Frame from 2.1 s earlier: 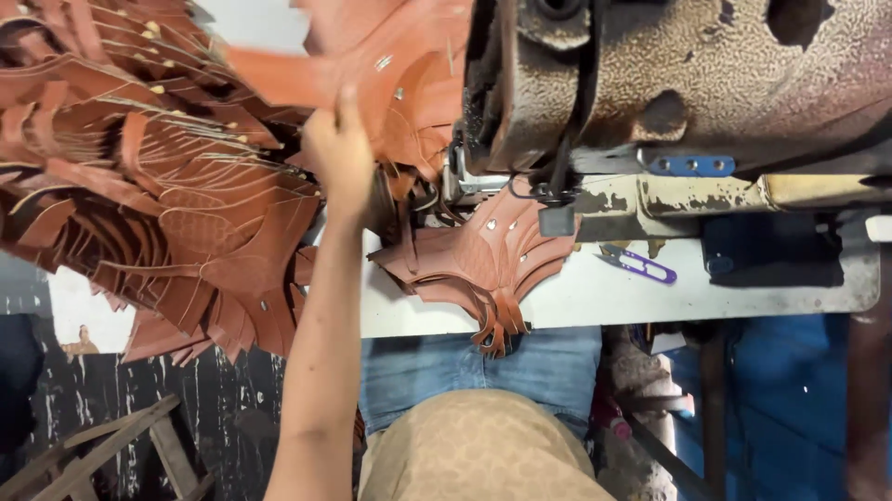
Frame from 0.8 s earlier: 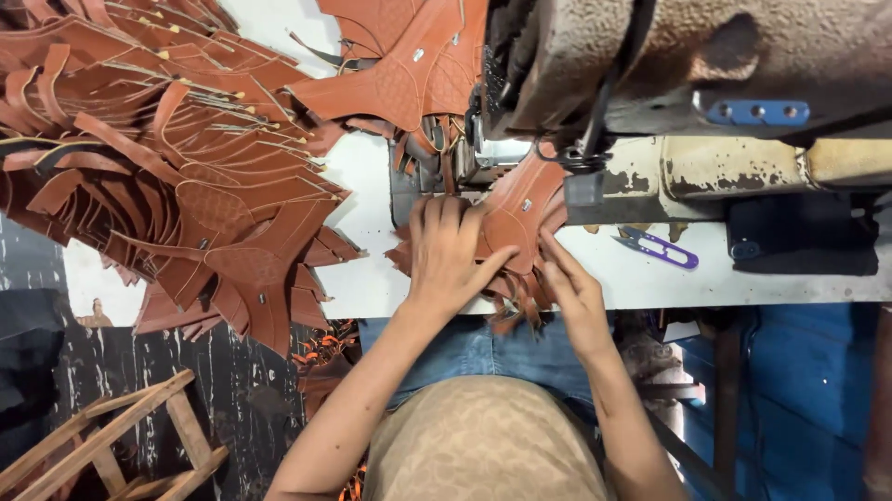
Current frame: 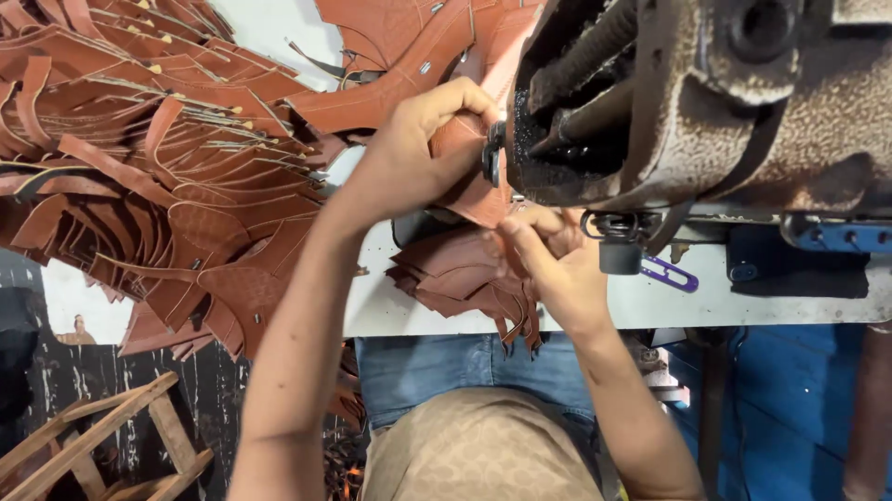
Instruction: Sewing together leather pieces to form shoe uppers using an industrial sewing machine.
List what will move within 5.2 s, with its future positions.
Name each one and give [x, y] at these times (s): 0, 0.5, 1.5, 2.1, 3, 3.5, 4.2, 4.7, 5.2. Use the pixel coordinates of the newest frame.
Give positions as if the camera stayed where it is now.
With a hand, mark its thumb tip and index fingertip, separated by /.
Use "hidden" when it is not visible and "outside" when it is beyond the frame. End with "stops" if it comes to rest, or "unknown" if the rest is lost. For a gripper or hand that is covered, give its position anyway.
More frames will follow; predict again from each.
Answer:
brown leather sandal upper: [471, 160] [481, 145] [466, 140] [436, 165] [483, 229] [492, 213] [469, 138] [480, 187] [489, 148]
left hand: [477, 132]/[487, 104] [490, 126]/[503, 122] [468, 149]/[482, 136] [444, 176]/[460, 165] [467, 232]/[463, 184] [467, 173]/[469, 153] [457, 148]/[459, 133] [479, 222]/[470, 165] [482, 169]/[494, 125]
right hand: [514, 225]/[511, 227] [502, 242]/[508, 208] [540, 223]/[526, 194] [555, 217]/[524, 188] [511, 269]/[518, 225] [491, 262]/[522, 202] [563, 216]/[544, 205] [517, 244]/[529, 209] [511, 235]/[525, 194]

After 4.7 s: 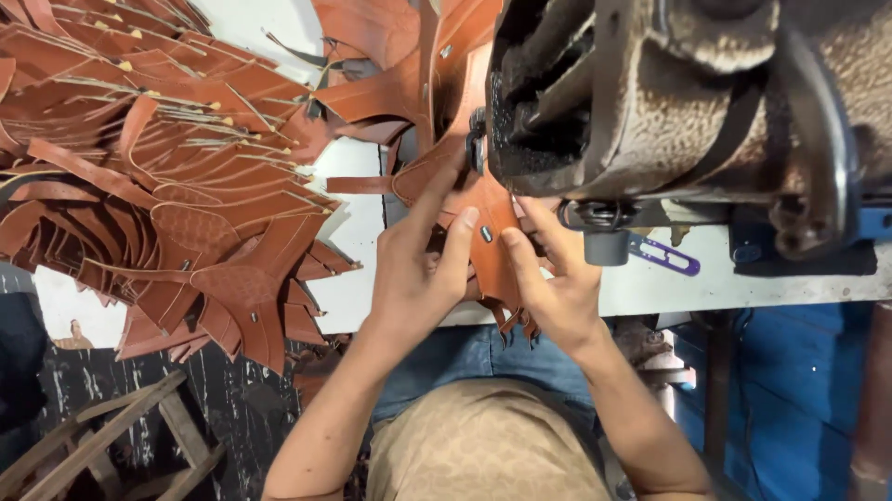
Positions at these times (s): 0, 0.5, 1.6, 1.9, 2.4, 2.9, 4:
brown leather sandal upper: [467, 181] [475, 138] [451, 138] [449, 140] [458, 109] outside [435, 50]
brown leather sandal upper: [508, 247] [508, 247] [508, 247] [508, 247] [508, 247] [508, 247] [444, 271]
dark brown leather upper: hidden hidden hidden hidden hidden [413, 85] [403, 131]
left hand: [469, 216]/[457, 156] [469, 161]/[480, 112] [459, 190]/[468, 165] [466, 184]/[475, 161] [467, 158]/[475, 140] [348, 14]/outside [486, 288]/[473, 261]
right hand: [511, 237]/[522, 199] [505, 228]/[518, 184] [567, 239]/[579, 227] [587, 262]/[592, 256] [789, 264]/[797, 243] [707, 259]/[741, 237] [525, 262]/[530, 247]

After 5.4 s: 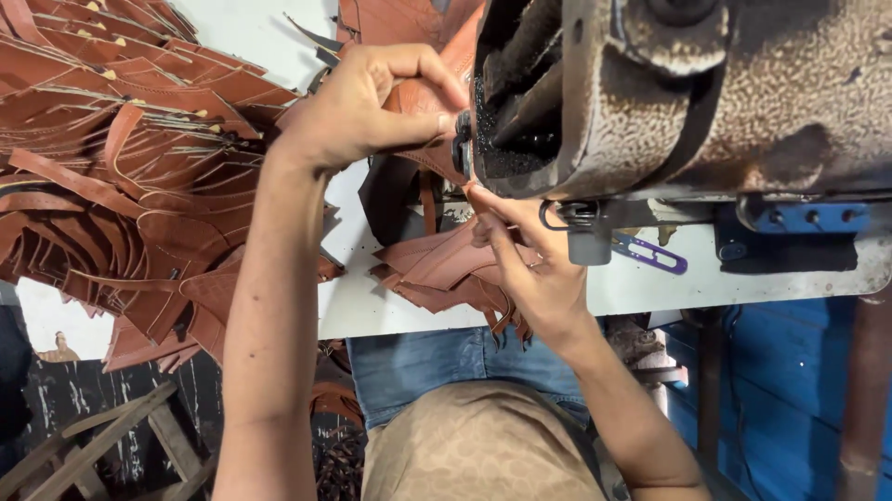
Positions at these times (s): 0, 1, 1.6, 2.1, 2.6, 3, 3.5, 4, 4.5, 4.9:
brown leather sandal upper: [435, 128] [460, 224] [473, 198] [466, 172] [461, 256] [430, 299] [431, 288] [402, 318] [444, 209] [462, 227]
left hand: [447, 126]/[456, 109] [438, 232]/[420, 188] [442, 169]/[448, 145] [438, 160]/[450, 121] [427, 229]/[418, 195] [411, 296]/[404, 271] [413, 279]/[420, 266] [381, 302]/[384, 285] [415, 189]/[429, 133] [442, 199]/[449, 146]
right hand: [489, 223]/[477, 184] [494, 256]/[493, 212] [484, 240]/[516, 192] [512, 241]/[541, 211] [613, 279]/[629, 258] [448, 276]/[453, 233] [454, 254]/[425, 243] [473, 287]/[442, 278] [574, 184]/[607, 134] [524, 195]/[514, 177]

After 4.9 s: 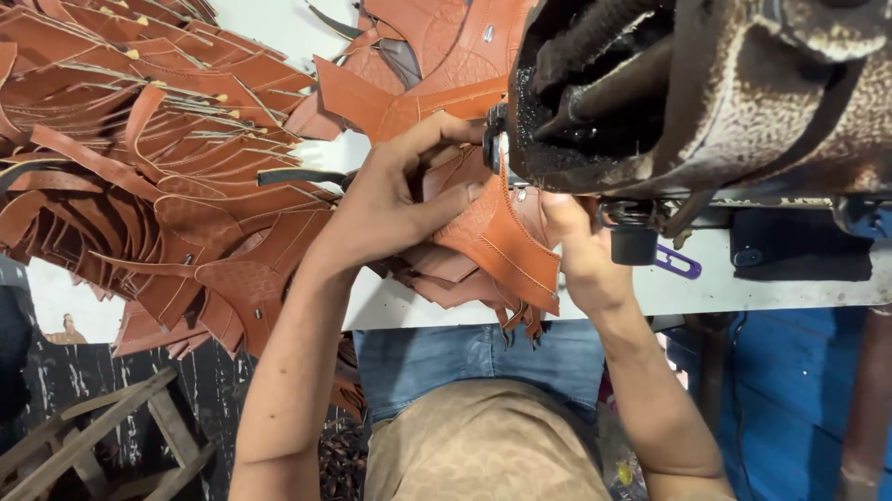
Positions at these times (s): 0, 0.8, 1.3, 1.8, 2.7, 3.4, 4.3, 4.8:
brown leather sandal upper: [488, 223] [472, 193] [477, 188] [472, 152] [461, 152] [489, 190] [492, 189] [488, 172]
left hand: [471, 192]/[481, 138] [465, 172]/[486, 120] [472, 158]/[497, 104] [472, 144]/[464, 83] [457, 149]/[448, 96] [468, 168]/[478, 147] [470, 160]/[479, 142] [477, 118]/[485, 103]
right hand: [556, 192]/[546, 172] [542, 190]/[548, 169] [495, 246]/[536, 186] [530, 224]/[537, 193] [594, 203]/[617, 177] [521, 241]/[533, 206] [523, 234]/[536, 192] [508, 226]/[519, 194]

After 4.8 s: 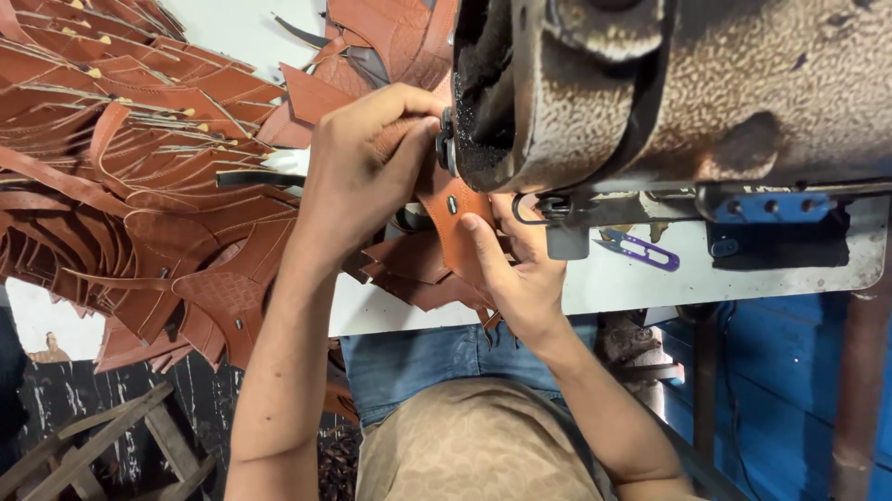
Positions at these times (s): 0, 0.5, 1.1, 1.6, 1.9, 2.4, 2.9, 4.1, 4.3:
brown leather sandal upper: [446, 174] [432, 155] [403, 150] [403, 136] [402, 114] [397, 102] [333, 34] [356, 132] [356, 132]
brown leather sandal upper: [476, 234] [476, 234] [476, 234] [476, 234] [476, 234] [476, 234] [476, 234] [405, 143] [403, 142]
left hand: [426, 121]/[432, 106] [427, 106]/[433, 86] [413, 194]/[429, 164] [426, 181]/[433, 159] [422, 164]/[434, 140] [419, 155]/[433, 128] [327, 59]/[292, 13] [414, 148]/[427, 123] [411, 150]/[426, 125]
right hand: [472, 226]/[482, 194] [469, 211]/[472, 190] [519, 220]/[512, 185] [537, 202]/[515, 178] [534, 208]/[532, 194] [836, 297]/[844, 287] [828, 242]/[857, 223] [457, 232]/[456, 219] [454, 236]/[461, 203]

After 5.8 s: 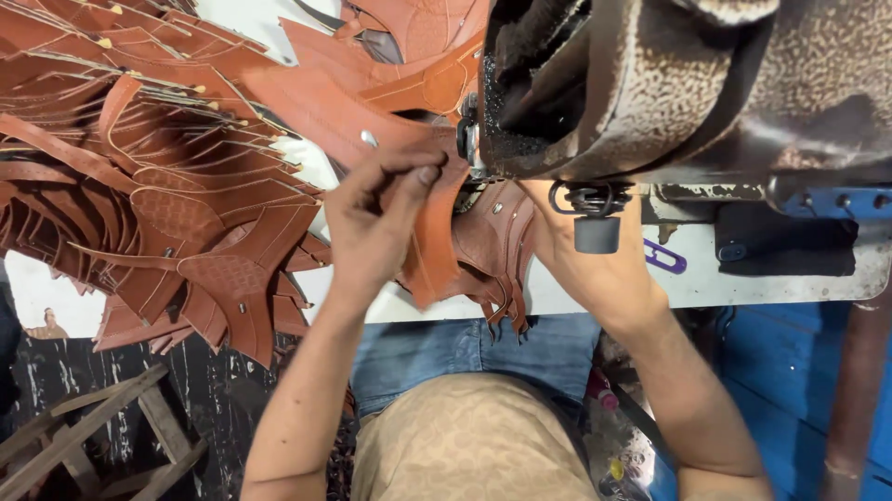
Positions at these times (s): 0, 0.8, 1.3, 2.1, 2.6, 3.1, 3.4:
brown leather sandal upper: [415, 167] [473, 211] [472, 196] [447, 128] [451, 160] [457, 147] [461, 130]
left hand: [427, 173]/[433, 158] [460, 187]/[451, 141] [447, 171]/[452, 110] [442, 129]/[421, 78] [451, 176]/[452, 142] [465, 171]/[455, 127] [461, 157]/[464, 113]
right hand: [557, 198]/[520, 155] [517, 237]/[511, 199] [477, 246]/[509, 181] [524, 208]/[525, 178] [488, 230]/[509, 177] [503, 224]/[511, 189] [502, 214]/[514, 166]

